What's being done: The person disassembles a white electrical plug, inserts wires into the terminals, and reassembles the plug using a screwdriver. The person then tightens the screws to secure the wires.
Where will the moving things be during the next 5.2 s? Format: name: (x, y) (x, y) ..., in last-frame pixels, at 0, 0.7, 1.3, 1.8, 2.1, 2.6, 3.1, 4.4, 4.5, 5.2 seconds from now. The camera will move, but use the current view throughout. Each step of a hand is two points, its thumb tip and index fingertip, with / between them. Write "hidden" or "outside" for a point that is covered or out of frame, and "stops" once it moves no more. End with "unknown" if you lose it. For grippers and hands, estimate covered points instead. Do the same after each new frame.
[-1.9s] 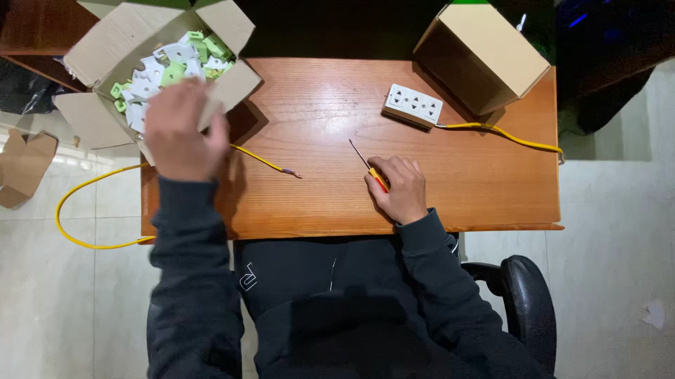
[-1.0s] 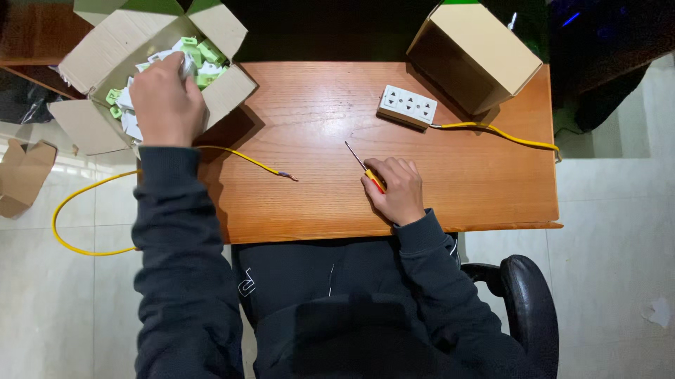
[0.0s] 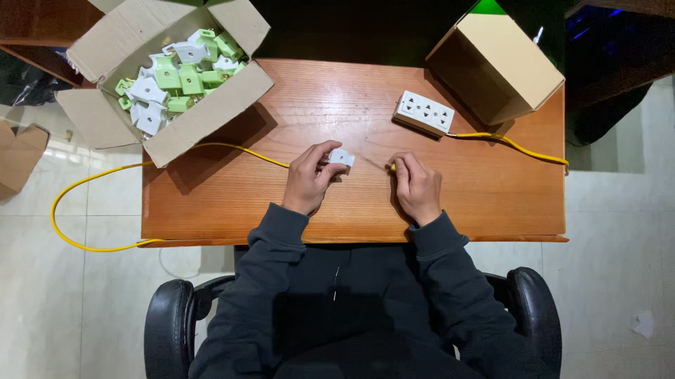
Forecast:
left hand: (347, 166)/(340, 145) (347, 167)/(341, 144) (341, 164)/(343, 133) (346, 166)/(348, 150) (346, 164)/(348, 154) stops
right hand: (398, 160)/(390, 163) (388, 164)/(386, 160) (400, 164)/(400, 157) (390, 175)/(385, 172) (387, 178)/(383, 174) (387, 173)/(392, 170) (395, 170)/(390, 163) (386, 178)/(396, 142) (397, 168)/(393, 147) (389, 176)/(391, 148)

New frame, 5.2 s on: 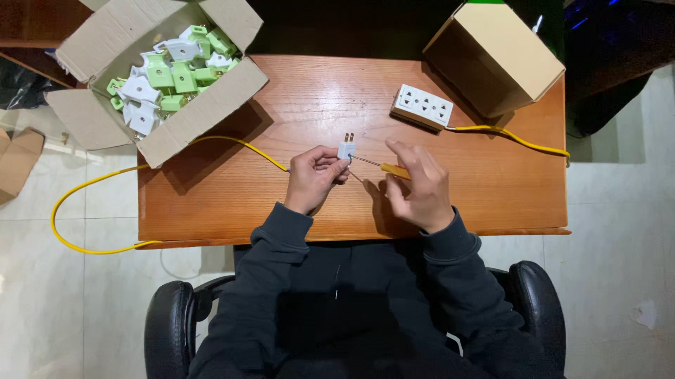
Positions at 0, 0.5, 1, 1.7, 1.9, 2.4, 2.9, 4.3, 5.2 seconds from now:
yellow and red screwdriver: (385, 166) (385, 165) (385, 167) (383, 168) (384, 168) (396, 157) (377, 161) hidden (365, 146)
left hand: (346, 163)/(344, 153) (347, 163)/(345, 154) (346, 163)/(344, 154) (345, 161)/(343, 152) (346, 161)/(343, 152) (339, 157)/(338, 148) (335, 155)/(336, 146) (344, 158)/(347, 137) (335, 155)/(340, 138)
right hand: (386, 172)/(387, 144) (389, 169)/(392, 137) (379, 177)/(386, 141) (390, 167)/(387, 145) (379, 174)/(383, 145) (407, 158)/(401, 140) (374, 169)/(374, 152) (343, 168)/(350, 140) (355, 155)/(355, 131)

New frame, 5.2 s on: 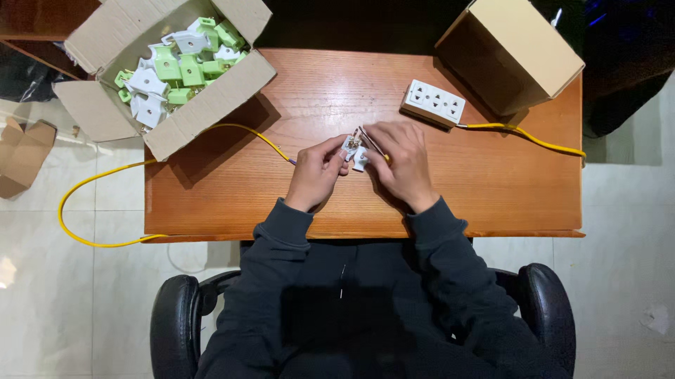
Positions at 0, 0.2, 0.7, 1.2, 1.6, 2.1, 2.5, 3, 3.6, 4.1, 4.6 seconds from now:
yellow and red screwdriver: (385, 157) (385, 157) (385, 157) (385, 157) (385, 157) (385, 157) (387, 160) (393, 169) (374, 171) (374, 169) (384, 171)
white plug body: (350, 146) (349, 146) (349, 152) (347, 154) (347, 154) (349, 156) stops
brass plug prong: hidden hidden hidden hidden hidden (348, 145) (348, 144) (349, 147) (348, 148) (326, 158) (338, 159)
left hand: (343, 153)/(348, 135) (340, 150)/(347, 136) (343, 150)/(345, 144) (339, 152)/(343, 146) (339, 149)/(342, 146) (347, 150)/(346, 140) (345, 150)/(344, 142) (347, 152)/(345, 146) (345, 155)/(346, 147) (318, 152)/(330, 138) (333, 162)/(338, 155)
right hand: (363, 153)/(363, 129) (357, 145)/(353, 134) (358, 143)/(356, 147) (359, 142)/(356, 146) (359, 143)/(355, 145) (358, 144)/(350, 145) (375, 160)/(382, 137) (398, 164)/(389, 159) (387, 163)/(379, 159) (384, 160)/(381, 153) (386, 160)/(383, 155)

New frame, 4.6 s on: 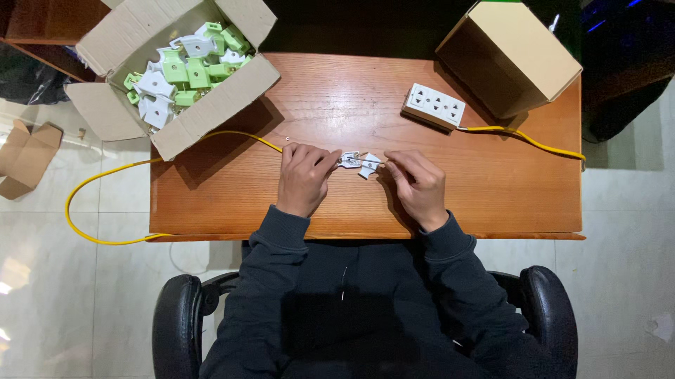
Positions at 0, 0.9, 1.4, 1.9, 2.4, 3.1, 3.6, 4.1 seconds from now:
yellow and red screwdriver: (385, 164) (388, 164) (386, 166) (389, 166) (387, 161) (390, 159) (393, 162) (414, 155)
brass plug prong: (340, 160) (342, 155) (342, 155) (344, 157) (342, 159) (344, 159) (344, 158) (334, 130)
left hand: (335, 163)/(340, 156) (340, 158)/(348, 150) (341, 158)/(348, 150) (344, 161)/(349, 152) (344, 161)/(347, 152) (346, 162)/(349, 154) (346, 163)/(349, 157) (333, 134)/(333, 127)
right hand: (387, 161)/(385, 155) (391, 161)/(388, 153) (392, 163)/(387, 155) (398, 159)/(392, 148) (407, 154)/(400, 134) (400, 158)/(400, 130) (401, 153)/(393, 134) (420, 148)/(415, 134)

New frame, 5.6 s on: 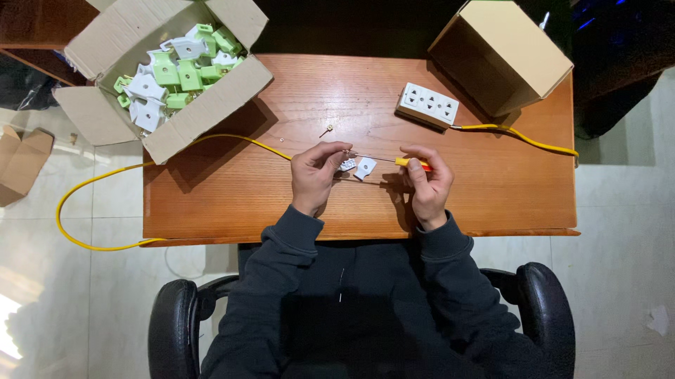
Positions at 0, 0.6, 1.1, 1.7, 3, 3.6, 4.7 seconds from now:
yellow and red screwdriver: (399, 161) (398, 162) (397, 156) (400, 155) (402, 159) (405, 139) (386, 132)
brass plug prong: (349, 153) (349, 152) (347, 150) (350, 150) (352, 156) (339, 145) (368, 151)
left hand: (346, 149)/(349, 143) (351, 152)/(351, 146) (353, 156)/(351, 146) (351, 157)/(349, 151) (353, 161)/(350, 156) (342, 150)/(342, 144) (305, 170)/(304, 157)
right hand: (413, 157)/(405, 146) (414, 155)/(404, 144) (409, 154)/(413, 126) (404, 160)/(409, 120) (407, 165)/(410, 131) (413, 137)/(406, 122) (373, 146)/(372, 145)

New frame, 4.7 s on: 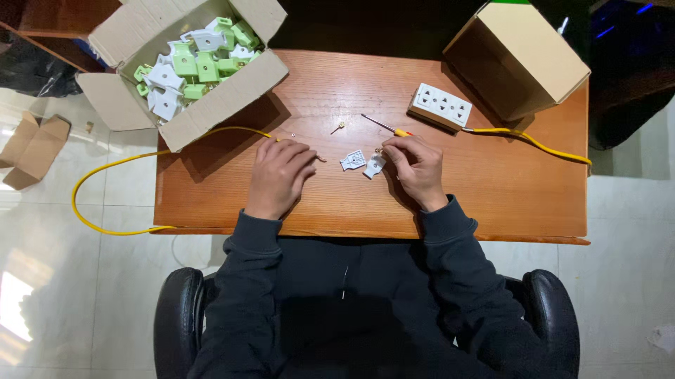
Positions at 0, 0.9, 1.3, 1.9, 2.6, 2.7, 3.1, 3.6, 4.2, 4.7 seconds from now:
brass plug prong: (380, 151) (366, 158) (357, 151) stops
yellow cable: (236, 128) (237, 150) stops
left hand: (316, 167)/(315, 154) (347, 161)/(349, 159) (350, 164)/(343, 150) (349, 166)/(338, 161) (350, 170)/(340, 168) (350, 170)/(339, 169) (350, 170)/(339, 168) (349, 170)/(338, 166) stops
right hand: (384, 145)/(383, 145) (368, 160)/(369, 159) (367, 151)/(364, 142) (351, 169)/(350, 164) (351, 175)/(358, 170) (355, 172)/(362, 168) (362, 167)/(365, 159) (353, 172)/(355, 172) (360, 169)/(360, 170) (360, 164)/(361, 163)

